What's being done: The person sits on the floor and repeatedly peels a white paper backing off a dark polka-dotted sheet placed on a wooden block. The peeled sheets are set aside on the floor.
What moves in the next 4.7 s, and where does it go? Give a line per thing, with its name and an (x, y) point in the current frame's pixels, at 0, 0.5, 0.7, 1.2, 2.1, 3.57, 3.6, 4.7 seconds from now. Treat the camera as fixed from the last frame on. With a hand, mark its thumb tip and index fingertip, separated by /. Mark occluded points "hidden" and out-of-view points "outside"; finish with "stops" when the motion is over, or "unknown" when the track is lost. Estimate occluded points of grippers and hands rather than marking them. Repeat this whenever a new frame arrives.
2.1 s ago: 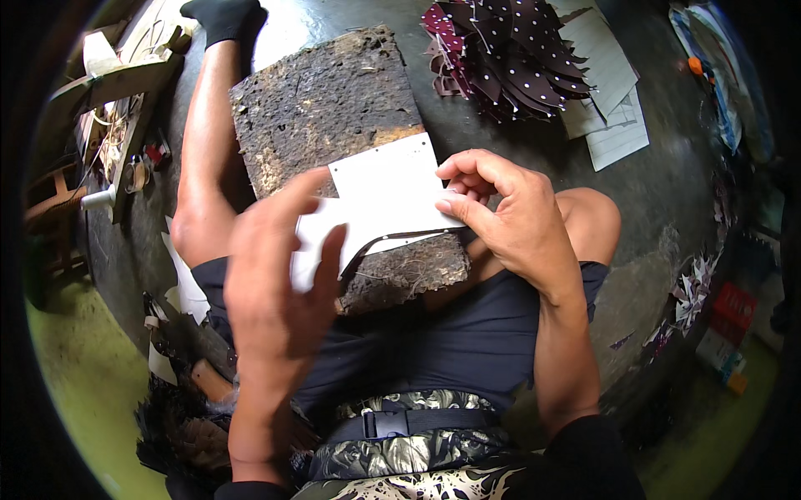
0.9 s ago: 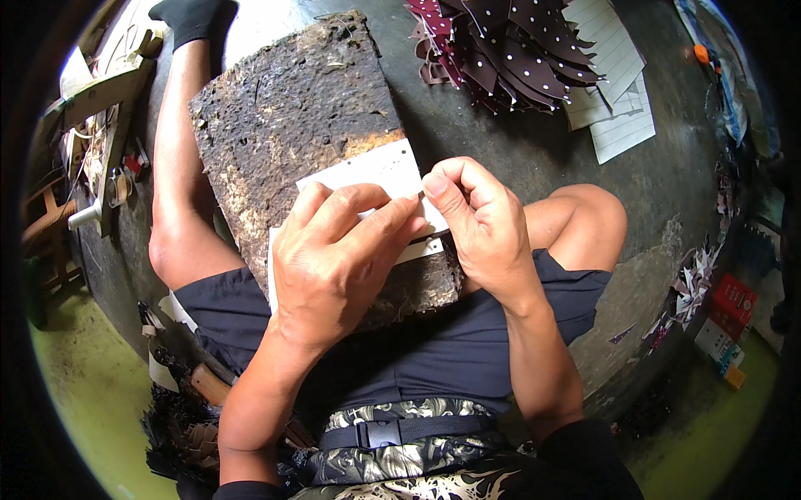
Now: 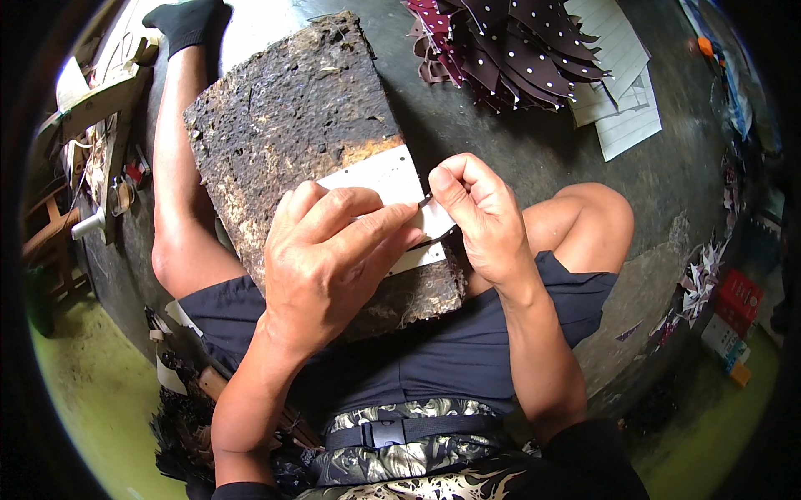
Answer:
white-backed polka-dot fabric piece: (429, 225) (400, 273) (408, 276) (423, 268) (454, 245) hidden hidden hidden
white-backed polka-dot fabric piece: hidden hidden hidden hidden hidden (199, 263) (199, 263) (422, 242)
left hand: (404, 238)/(405, 210) (402, 239)/(407, 211) (400, 241)/(407, 209) (403, 238)/(408, 212) (414, 234)/(413, 209) (184, 263)/(177, 270) (182, 264)/(176, 270) (410, 234)/(411, 207)
right hand: (434, 170)/(428, 190) (441, 163)/(441, 178) (439, 160)/(442, 173) (439, 152)/(447, 167) (488, 185)/(521, 146) (595, 127)/(574, 96) (593, 136)/(574, 106) (435, 209)/(432, 196)

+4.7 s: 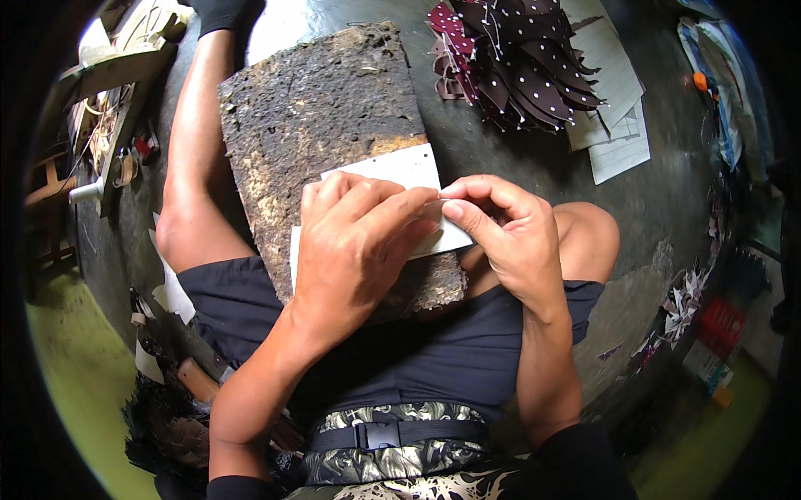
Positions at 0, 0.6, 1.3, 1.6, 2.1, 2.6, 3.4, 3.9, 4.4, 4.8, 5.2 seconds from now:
white-backed polka-dot fabric piece: (432, 235) (439, 237) (434, 242) (432, 242) (409, 275) (430, 269) (450, 263) (466, 252) (412, 277) (376, 245) (410, 253)
left hand: (422, 227)/(427, 201) (418, 235)/(430, 204) (415, 239)/(425, 209) (415, 240)/(425, 210) (411, 244)/(424, 213) (410, 246)/(425, 215) (419, 238)/(425, 214) (425, 240)/(434, 212) (406, 300)/(400, 211) (359, 249)/(352, 212) (421, 232)/(412, 182)
right hand: (447, 206)/(443, 196) (443, 190)/(439, 198) (442, 186)/(441, 198) (444, 181)/(439, 197) (449, 172)/(447, 185) (451, 166)/(451, 182) (456, 165)/(463, 177) (504, 210)/(524, 178) (431, 288)/(414, 230) (437, 205)/(439, 192) (439, 194)/(435, 182)

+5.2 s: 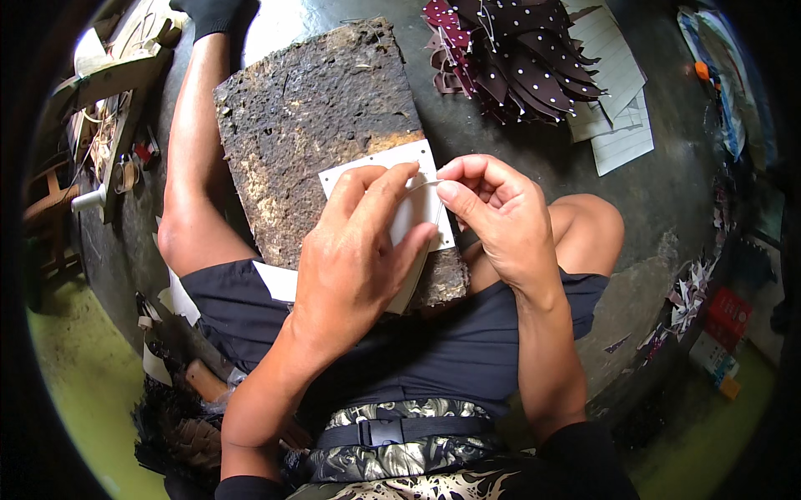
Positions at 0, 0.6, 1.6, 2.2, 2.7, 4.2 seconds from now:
white-backed polka-dot fabric piece: (411, 250) (411, 265) (420, 239) (423, 238) (419, 236) (426, 242)
left hand: (421, 229)/(410, 179) (418, 221)/(425, 193) (423, 213)/(422, 194) (416, 220)/(416, 199) (404, 231)/(414, 203) (412, 226)/(416, 203)
right hand: (439, 190)/(435, 178) (439, 173)/(431, 184) (444, 174)/(431, 188) (441, 175)/(431, 193) (447, 177)/(432, 193) (443, 181)/(440, 198)

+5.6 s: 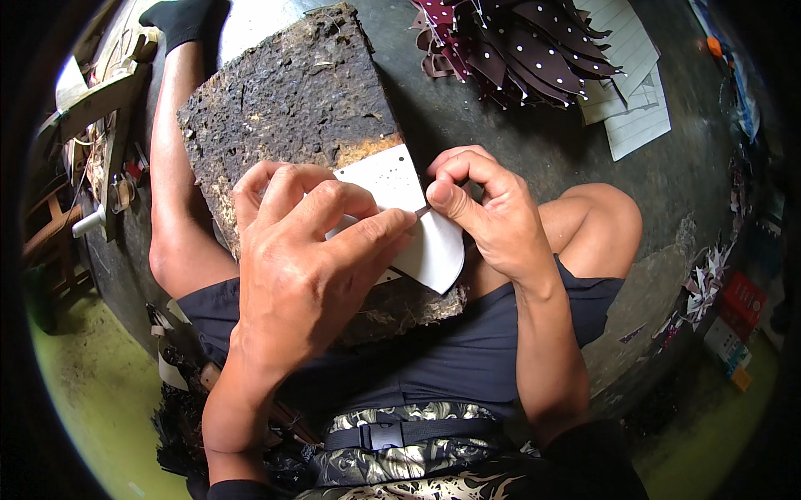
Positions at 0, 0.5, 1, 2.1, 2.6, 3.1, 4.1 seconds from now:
white-backed polka-dot fabric piece: (423, 250) (434, 247) (454, 207) (450, 214) (450, 211) (453, 208) (424, 237)
left hand: (388, 242)/(400, 219) (395, 245)/(403, 223) (406, 245)/(410, 225) (402, 251)/(406, 223) (403, 248)/(407, 222) (406, 243)/(411, 220) (395, 244)/(398, 219)
right hand: (420, 192)/(432, 190) (412, 207)/(435, 186) (438, 192)/(497, 130) (433, 179)/(479, 124) (443, 173)/(486, 129) (453, 171)/(494, 132) (410, 207)/(436, 186)

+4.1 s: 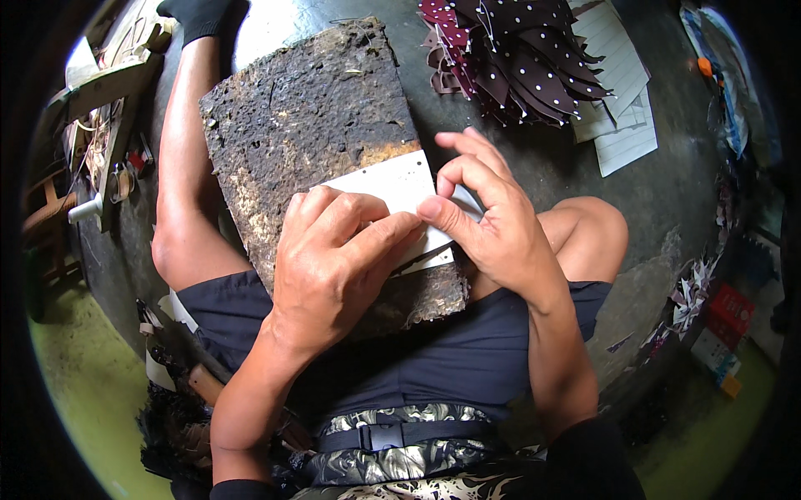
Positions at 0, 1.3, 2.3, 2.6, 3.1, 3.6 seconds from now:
white-backed polka-dot fabric piece: (432, 237) (443, 232) (445, 234) (450, 232) (480, 204) (478, 309)
left hand: (404, 243)/(410, 218) (415, 237)/(422, 212) (413, 231)/(415, 210) (420, 230)/(421, 212) (452, 229)/(439, 181) (435, 286)/(442, 255)
right hand: (420, 209)/(443, 191) (432, 198)/(433, 207) (436, 202)/(438, 209) (438, 202)/(442, 209) (495, 188)/(490, 192) (541, 315)/(487, 298)

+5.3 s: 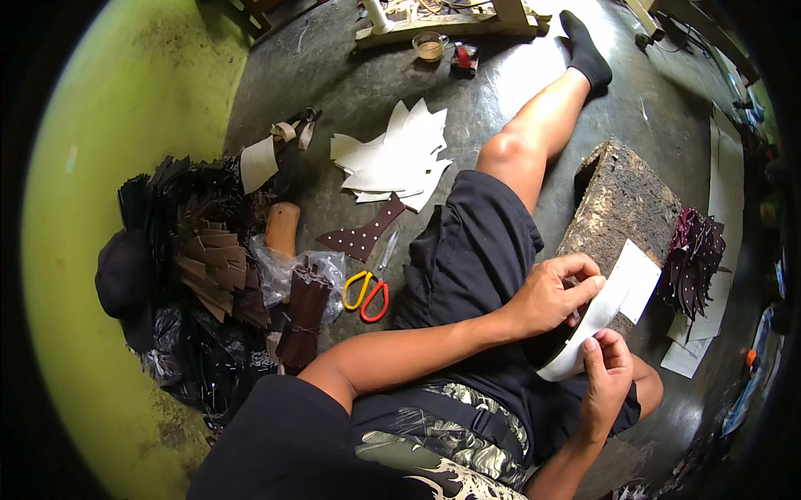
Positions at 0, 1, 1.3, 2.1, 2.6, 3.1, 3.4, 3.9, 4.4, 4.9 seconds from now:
white-backed polka-dot fabric piece: (593, 320) (593, 316) (580, 324) (564, 301) (562, 301) (567, 308) (571, 297) (566, 296) (596, 300) (698, 394)
left hand: (600, 282)/(597, 288) (563, 298)/(571, 287) (553, 287)/(566, 275) (556, 285)/(563, 277) (560, 292)/(566, 283) (575, 297)/(578, 288) (577, 291)/(582, 271) (570, 280)/(576, 260) (573, 293)/(587, 253) (496, 245)/(508, 226)
right hand: (588, 341)/(591, 337) (589, 365)/(585, 365) (587, 376)/(583, 374) (572, 335)/(574, 333) (569, 330)/(565, 329) (565, 333)/(565, 327) (575, 328)/(568, 325) (567, 328)/(564, 322) (599, 323)/(598, 316) (698, 403)/(700, 397)

